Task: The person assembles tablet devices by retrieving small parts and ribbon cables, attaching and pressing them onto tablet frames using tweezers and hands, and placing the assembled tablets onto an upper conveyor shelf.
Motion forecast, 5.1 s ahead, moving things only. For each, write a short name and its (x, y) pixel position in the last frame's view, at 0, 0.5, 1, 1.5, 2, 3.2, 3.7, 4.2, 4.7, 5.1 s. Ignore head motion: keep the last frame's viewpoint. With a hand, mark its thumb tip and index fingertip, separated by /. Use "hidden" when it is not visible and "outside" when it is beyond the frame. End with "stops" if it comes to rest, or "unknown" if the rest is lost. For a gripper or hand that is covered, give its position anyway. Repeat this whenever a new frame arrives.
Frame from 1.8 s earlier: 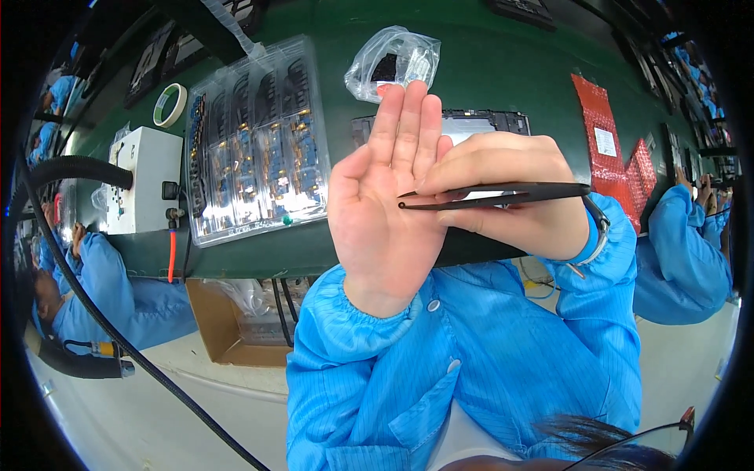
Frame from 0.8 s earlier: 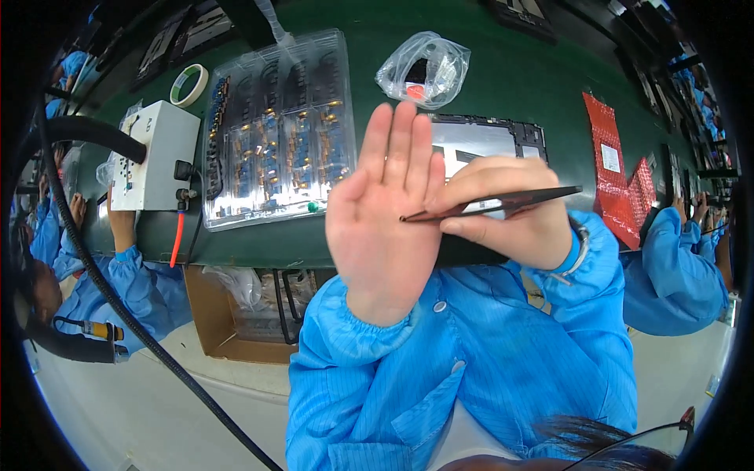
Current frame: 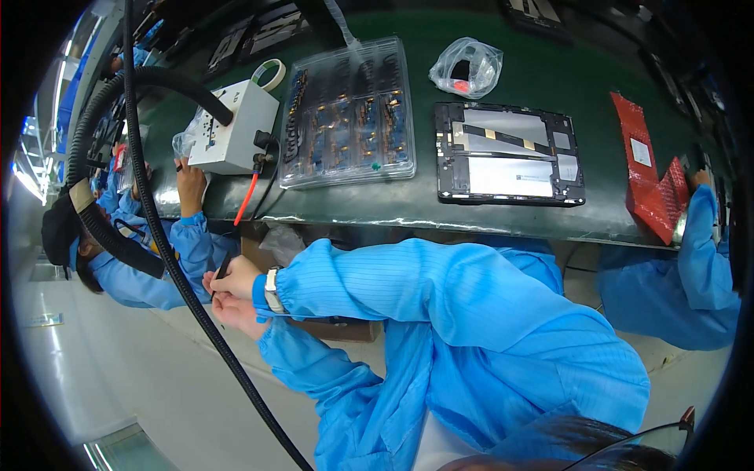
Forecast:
black tweezers: (222, 271) (360, 227) (570, 103) (547, 117) (557, 116) (610, 179) (639, 173) (633, 180) (621, 175) (615, 176)
tablet frame with screen: (509, 154) (509, 154) (516, 157) (510, 157) (510, 162) (505, 170) (508, 160) stops
tiny black ring part: hidden hidden (528, 102) (506, 115) hidden hidden hidden hidden hidden hidden
left hand: (214, 294)/(207, 273) (262, 252)/(260, 219) (502, 129)/(503, 112) (501, 129)/(503, 111) (505, 135)/(509, 112) (450, 222)/(430, 199) (319, 120)/(319, 118) (290, 110)/(292, 104) (280, 110)/(282, 103) (292, 109)/(292, 102)
right hand: (210, 286)/(212, 286) (335, 244)/(323, 238) (549, 105)/(543, 98) (528, 123)/(525, 113) (534, 121)/(530, 112) (600, 185)/(591, 183) (623, 167)/(620, 164) (612, 168)/(611, 165) (600, 164)/(598, 161) (595, 165)/(592, 162)

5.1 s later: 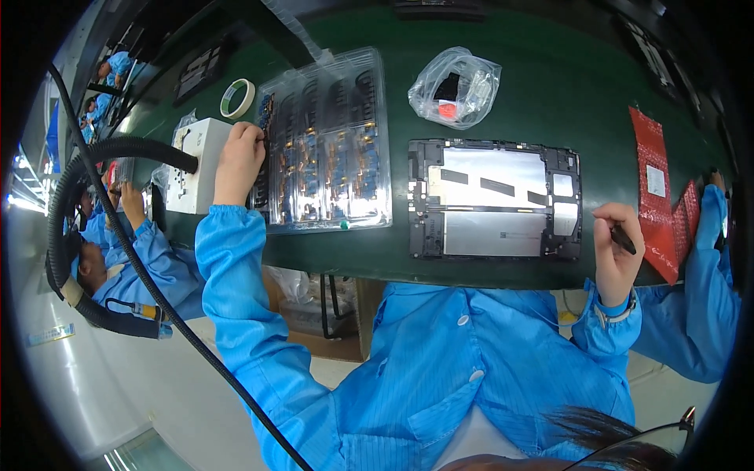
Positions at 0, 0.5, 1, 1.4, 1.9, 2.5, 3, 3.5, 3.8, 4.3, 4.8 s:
black tweezers: (620, 235) (619, 250) (515, 313) (515, 292) (489, 309) (505, 303) (554, 287) (548, 280) (559, 283) (575, 296) (557, 308)
thin black ribbon cable: hidden (252, 144) (339, 215) (466, 316) (459, 235) (467, 266) (504, 240) (496, 234) (513, 242) (516, 243) (512, 232)
left hand: (260, 141)/(259, 134) (246, 139)/(244, 131) (267, 263)/(269, 255) (457, 335)/(469, 332) (454, 270)/(454, 256) (403, 259)/(411, 252) (292, 296)/(289, 297) (448, 238)/(446, 204) (478, 229)/(482, 214) (509, 244)/(510, 228) (502, 234)/(502, 227)
right hand: (599, 219)/(596, 214) (600, 229)/(597, 225) (490, 316)/(475, 306) (466, 301)/(449, 287) (468, 286)/(461, 264) (481, 285)/(473, 267) (514, 281)/(509, 265) (504, 280)/(497, 263) (519, 285)/(515, 257) (519, 263)/(527, 247) (512, 258)/(520, 236)

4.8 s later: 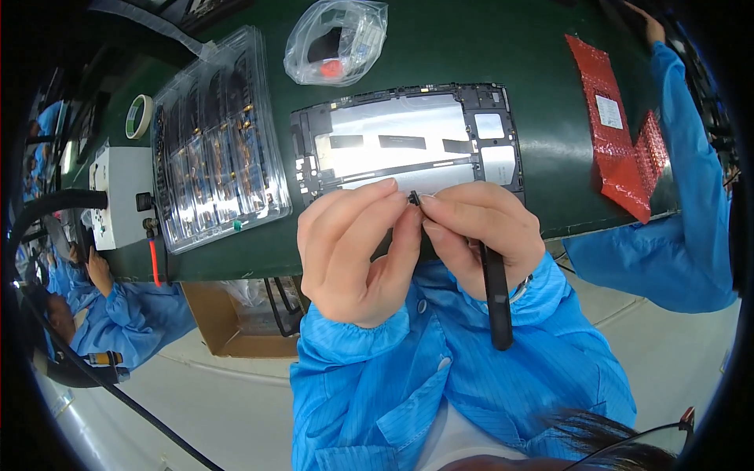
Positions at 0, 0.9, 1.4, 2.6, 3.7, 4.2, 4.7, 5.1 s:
black tweezers: (496, 288) (518, 278) (610, 190) (510, 128) (523, 127) (508, 117) (502, 114) (455, 131)
thin black ribbon cable: (415, 199) (439, 205) (554, 127) (446, 120) (444, 122) (445, 118) (459, 114) (424, 118)
left hand: (405, 203)/(395, 197) (226, 234)/(222, 227) (235, 234)/(234, 212) (391, 131)/(412, 73) (387, 140)/(396, 119) (396, 157)/(408, 126) (408, 145)/(414, 122) (393, 220)/(409, 184)
right hand: (425, 230)/(424, 204) (445, 229)/(443, 213) (556, 131)/(556, 114) (496, 93)/(487, 70) (503, 118)/(502, 93) (502, 118)/(499, 92) (503, 104)/(504, 83) (477, 110)/(435, 86)

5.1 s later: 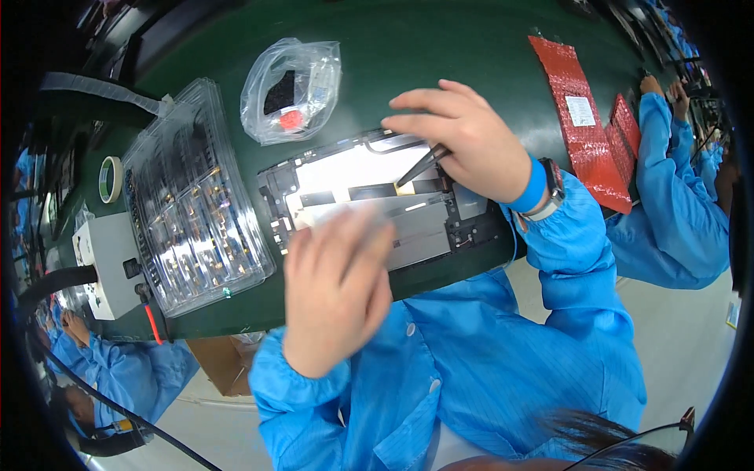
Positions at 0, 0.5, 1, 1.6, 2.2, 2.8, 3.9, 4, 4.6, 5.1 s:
black tweezers: (422, 166) (385, 186) (404, 167) (407, 165) (410, 164) (523, 176) outside outside outside outside
tablet frame with screen: (377, 203) (371, 216) (368, 209) (464, 182) (387, 206) (380, 209) outside outside outside outside
thin black ribbon cable: (389, 150) hidden hidden hidden (363, 135) (413, 148) hidden hidden hidden hidden
left hand: (371, 271)/(382, 234) (378, 305)/(401, 272) (425, 279)/(399, 244) (464, 271)/(523, 242) (415, 263)/(416, 234) (302, 311)/(275, 279) outside outside (295, 6)/outside (464, 305)/(493, 282)
right hand: (442, 138)/(395, 122) (403, 156)/(366, 136) (422, 151)/(376, 130) (548, 102)/(546, 59) (423, 147)/(385, 131) (516, 184)/(506, 142) outside outside outside outside

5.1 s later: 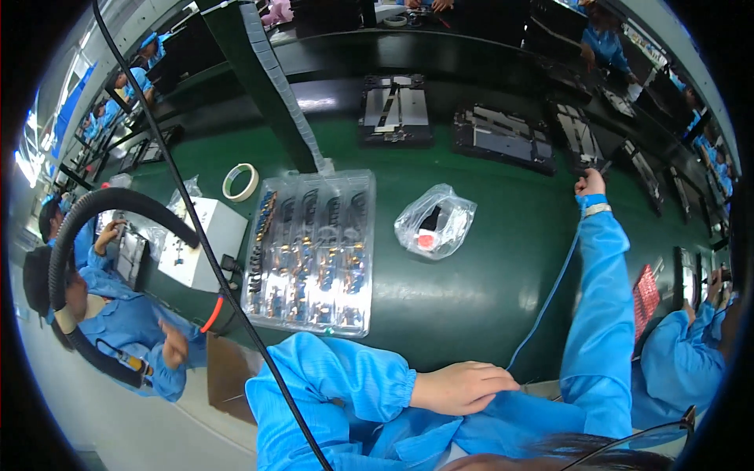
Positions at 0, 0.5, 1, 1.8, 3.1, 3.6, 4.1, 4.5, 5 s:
black tweezers: (602, 168) hidden hidden hidden (448, 223) (447, 215) (517, 246) (497, 343) (240, 354)
tablet frame with screen: (576, 134) (581, 134) (528, 199) (481, 326) (449, 319) stops
tiny black ring part: hidden hidden hidden hidden hidden hidden (455, 250) (431, 347) hidden
left hand: (489, 399)/(515, 386) (489, 387)/(511, 378) (500, 283)/(491, 249) (413, 321)/(415, 271) (438, 287)/(428, 263) (438, 281)/(430, 255) (421, 275)/(415, 256) (393, 298)/(381, 302) (236, 383)/(242, 384)
right hand: (584, 165)/(584, 172) (586, 144)/(590, 157) (585, 268)/(579, 273) (509, 357)/(509, 354) (432, 233)/(429, 220) (432, 226)/(428, 215) (496, 252)/(486, 232) (475, 354)/(467, 328) (218, 362)/(215, 363)

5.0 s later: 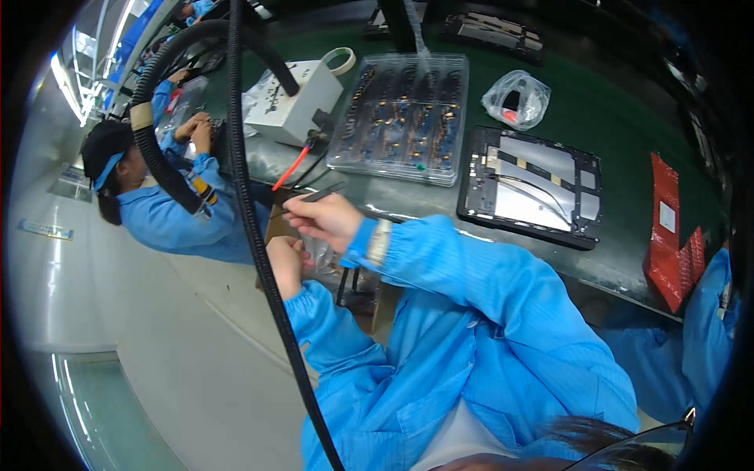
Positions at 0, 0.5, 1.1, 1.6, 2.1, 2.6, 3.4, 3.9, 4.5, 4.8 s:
black tweezers: (316, 197) hidden hidden (542, 196) (589, 163) (577, 166) (583, 162) (647, 191) (676, 233) (670, 231)
left hand: (298, 241)/(303, 244) (252, 238)/(254, 241) (243, 239)/(239, 238) (467, 157)/(464, 136) (523, 171)/(520, 142) (535, 171)/(542, 148) (532, 167)/(536, 139) (514, 251)/(523, 239) (345, 93)/(344, 88) (347, 96)/(343, 92)
right hand: (290, 201)/(285, 206) (225, 243)/(223, 235) (224, 229)/(224, 235) (550, 202)/(528, 183) (574, 165)/(570, 156) (561, 165)/(557, 155) (565, 159)/(562, 152) (636, 187)/(627, 188) (657, 215)/(653, 214) (647, 211)/(643, 215)

